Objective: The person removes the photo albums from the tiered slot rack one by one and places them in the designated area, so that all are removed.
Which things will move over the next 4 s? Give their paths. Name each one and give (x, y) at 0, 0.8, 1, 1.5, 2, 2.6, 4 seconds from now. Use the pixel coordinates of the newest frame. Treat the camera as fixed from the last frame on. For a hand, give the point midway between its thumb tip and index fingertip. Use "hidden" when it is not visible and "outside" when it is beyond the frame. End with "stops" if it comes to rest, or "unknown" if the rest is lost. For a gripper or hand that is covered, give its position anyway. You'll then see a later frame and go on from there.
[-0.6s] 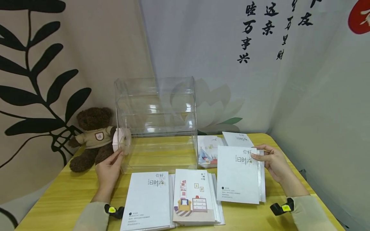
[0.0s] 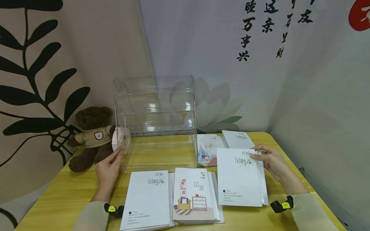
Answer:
white photo album with Chinese lettering: (241, 178) (240, 183) (240, 186) (240, 189) (241, 192) stops
right hand: (246, 153) (243, 160) (242, 163) (241, 167) (240, 170) (241, 170) (237, 155)

